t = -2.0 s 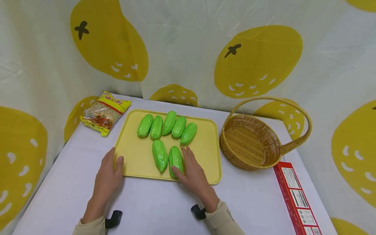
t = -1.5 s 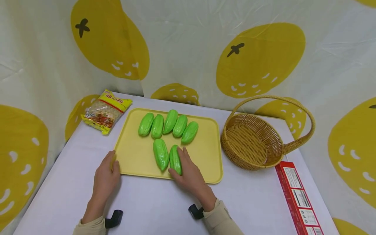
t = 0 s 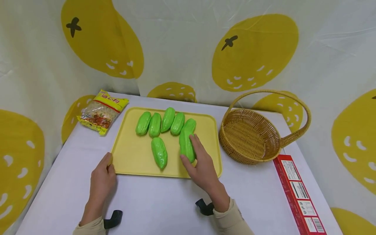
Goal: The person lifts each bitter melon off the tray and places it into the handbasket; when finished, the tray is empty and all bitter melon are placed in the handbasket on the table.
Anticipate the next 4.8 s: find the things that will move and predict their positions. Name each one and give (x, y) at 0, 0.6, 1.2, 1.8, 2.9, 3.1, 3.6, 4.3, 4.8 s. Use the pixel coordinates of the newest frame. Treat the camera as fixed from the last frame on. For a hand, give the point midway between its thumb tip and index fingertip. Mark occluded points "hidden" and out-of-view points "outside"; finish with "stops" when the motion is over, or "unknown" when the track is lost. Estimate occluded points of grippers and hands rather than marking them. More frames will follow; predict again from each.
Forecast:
green bitter melon: (187, 145) (219, 133) (230, 131) (236, 128) (232, 127) (231, 128) stops
right hand: (189, 146) (223, 135) (235, 131) (242, 127) (236, 123) (235, 124) (234, 127) (238, 121) (222, 115)

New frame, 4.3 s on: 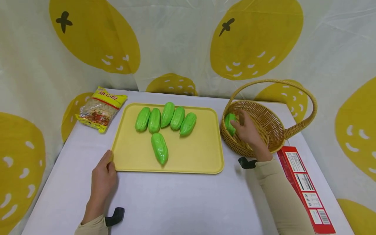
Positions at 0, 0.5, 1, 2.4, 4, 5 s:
green bitter melon: (160, 148) (160, 148) (160, 148) (160, 148) (159, 146) (178, 126)
right hand: (240, 114) (222, 109) (203, 115) (167, 139) (160, 143) (181, 123)

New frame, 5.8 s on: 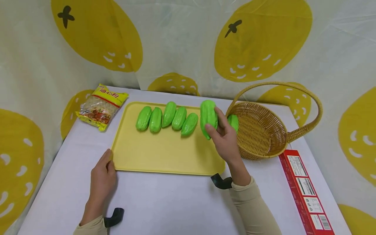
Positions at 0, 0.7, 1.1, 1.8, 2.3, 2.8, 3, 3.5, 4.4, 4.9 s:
green bitter melon: (208, 119) (231, 122) (247, 129) (250, 129) (246, 127) (244, 128) stops
right hand: (216, 116) (240, 119) (255, 125) (257, 123) (252, 123) (249, 124) (249, 126) (256, 117) (227, 111) (212, 116)

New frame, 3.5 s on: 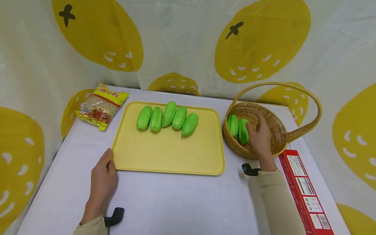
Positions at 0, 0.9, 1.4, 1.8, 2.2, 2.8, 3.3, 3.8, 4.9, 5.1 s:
green bitter melon: (190, 124) (190, 124) (190, 124) (190, 124) (190, 124) (190, 123) (191, 123) (192, 121) (213, 118) (220, 119)
right hand: (257, 117) (227, 111) (212, 116) (201, 121) (196, 122) (191, 124) (192, 123) (194, 121) (216, 121) (222, 122)

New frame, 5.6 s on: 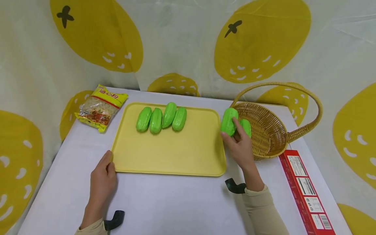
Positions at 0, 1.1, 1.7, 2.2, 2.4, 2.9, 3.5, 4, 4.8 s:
green bitter melon: (229, 122) (257, 128) (258, 128) (258, 128) (257, 130) stops
right hand: (232, 125) (262, 128) (262, 127) (261, 128) (259, 129) (257, 131) (260, 127) (256, 120) (225, 119)

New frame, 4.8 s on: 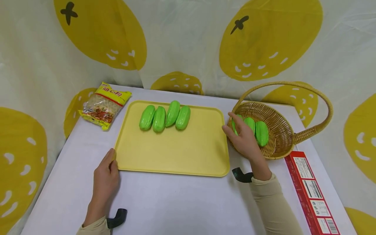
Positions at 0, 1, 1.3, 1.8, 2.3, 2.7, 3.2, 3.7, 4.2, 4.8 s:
green bitter melon: (183, 117) (183, 117) (183, 117) (183, 117) (183, 117) (183, 117) (183, 117) (186, 118) (190, 117) (196, 116)
right hand: (230, 119) (206, 117) (202, 117) (196, 117) (188, 117) (186, 117) (187, 118) (191, 119) (196, 118) (203, 119)

